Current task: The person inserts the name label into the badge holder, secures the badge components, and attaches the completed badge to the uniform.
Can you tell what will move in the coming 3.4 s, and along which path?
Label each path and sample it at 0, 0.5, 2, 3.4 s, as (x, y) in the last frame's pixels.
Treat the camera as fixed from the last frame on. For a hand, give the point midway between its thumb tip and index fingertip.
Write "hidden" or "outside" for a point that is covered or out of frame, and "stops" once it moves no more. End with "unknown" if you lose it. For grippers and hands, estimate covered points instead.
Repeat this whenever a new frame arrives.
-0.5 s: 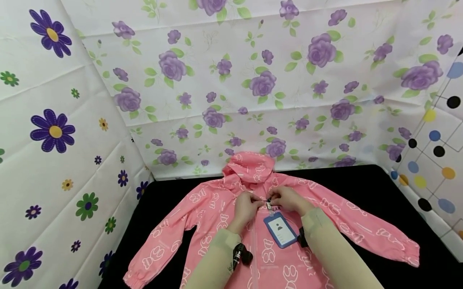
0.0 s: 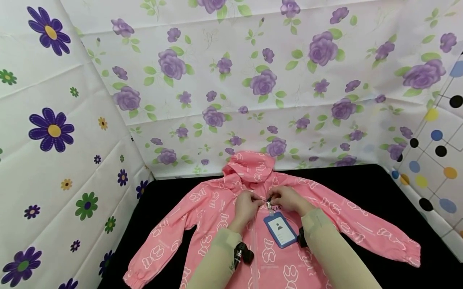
blue badge holder with clip: (281, 229) (277, 229) (270, 232) (270, 233)

